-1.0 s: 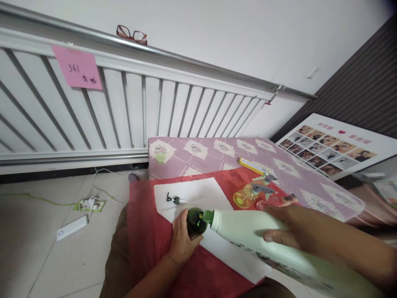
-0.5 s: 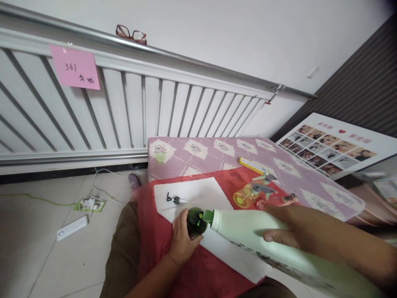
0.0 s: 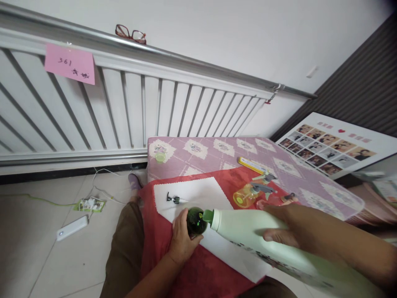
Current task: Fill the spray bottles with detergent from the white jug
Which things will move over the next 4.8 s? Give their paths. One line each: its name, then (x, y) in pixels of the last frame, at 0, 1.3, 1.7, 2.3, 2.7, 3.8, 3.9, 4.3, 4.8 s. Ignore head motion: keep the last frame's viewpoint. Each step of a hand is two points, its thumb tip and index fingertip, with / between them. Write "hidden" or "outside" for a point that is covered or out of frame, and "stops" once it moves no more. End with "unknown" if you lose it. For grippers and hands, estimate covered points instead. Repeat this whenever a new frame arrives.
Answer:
white detergent jug: (285, 248) hidden (268, 220) (220, 188) (219, 184) stops
black pump head with tube: (174, 199) (174, 199) (174, 199) (174, 199) (174, 199) (176, 199) (176, 199) (162, 204) (198, 271)
left hand: (196, 234)/(186, 210) (196, 234)/(186, 210) (195, 233)/(184, 210) (195, 232)/(184, 210) (196, 232)/(183, 208) (176, 204)/(180, 198) (176, 204)/(180, 199) (165, 206)/(168, 205) (212, 275)/(211, 274)

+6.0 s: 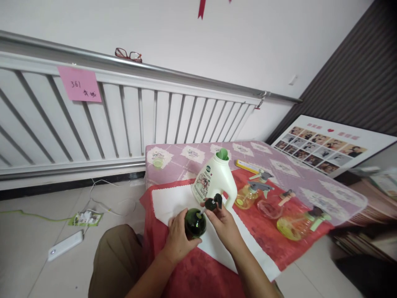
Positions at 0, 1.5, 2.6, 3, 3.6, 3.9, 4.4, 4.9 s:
black pump head with tube: (213, 204) (206, 215) (204, 212) (201, 212) (203, 212) (206, 211) (199, 214) (200, 212)
right hand: (205, 209)/(203, 201) (202, 218)/(197, 207) (201, 218)/(196, 209) (201, 220)/(193, 211) (198, 218)/(196, 211) (202, 215)/(198, 206) (201, 220)/(191, 210) (198, 219)/(197, 212)

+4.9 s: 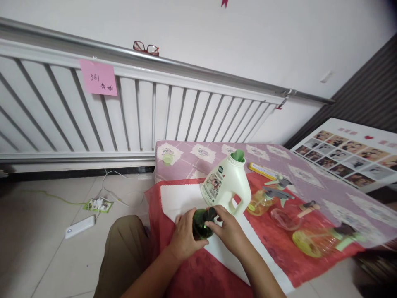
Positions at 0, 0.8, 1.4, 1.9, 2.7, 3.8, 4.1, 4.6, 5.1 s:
dark green round bottle: (202, 224) (202, 226) (200, 226) (205, 229) (306, 242) (297, 246) stops
black pump head with tube: (210, 214) (210, 214) (206, 213) (213, 214) (329, 234) (316, 232) stops
left hand: (204, 242)/(196, 209) (200, 236)/(195, 211) (196, 232)/(192, 211) unknown
right hand: (207, 221)/(206, 214) (204, 220)/(212, 204) (198, 232)/(210, 211) (200, 240)/(215, 216) (293, 238)/(314, 232) (292, 261)/(301, 254) (224, 260)/(219, 249) (236, 253)/(241, 231) (267, 219)/(274, 192)

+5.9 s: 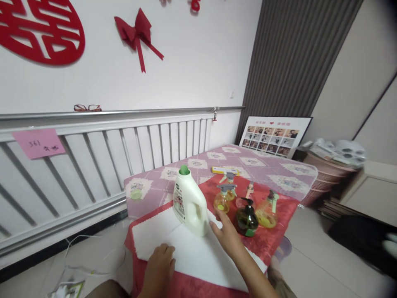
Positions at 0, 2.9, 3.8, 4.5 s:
dark green round bottle: (247, 221) (201, 277) (191, 286) (171, 276)
black pump head with tube: (249, 204) (214, 248) (211, 249) (249, 217)
left hand: (169, 259)/(176, 250) outside/(178, 258) outside/(171, 261) outside/(155, 258)
right hand: (212, 221)/(213, 208) (211, 287)/(213, 243) (205, 260)/(208, 236) (244, 216)/(243, 213)

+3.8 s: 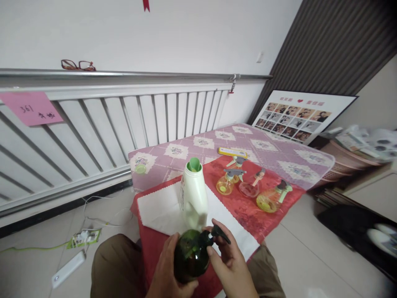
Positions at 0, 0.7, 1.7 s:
dark green round bottle: (190, 256) (173, 247) (166, 170)
black pump head with tube: (215, 236) (261, 211) (221, 215)
left hand: (184, 278)/(174, 235) (175, 264)/(159, 231) (165, 181)/(158, 156)
right hand: (208, 244)/(213, 221) (256, 210)/(254, 206) (216, 216)/(215, 215)

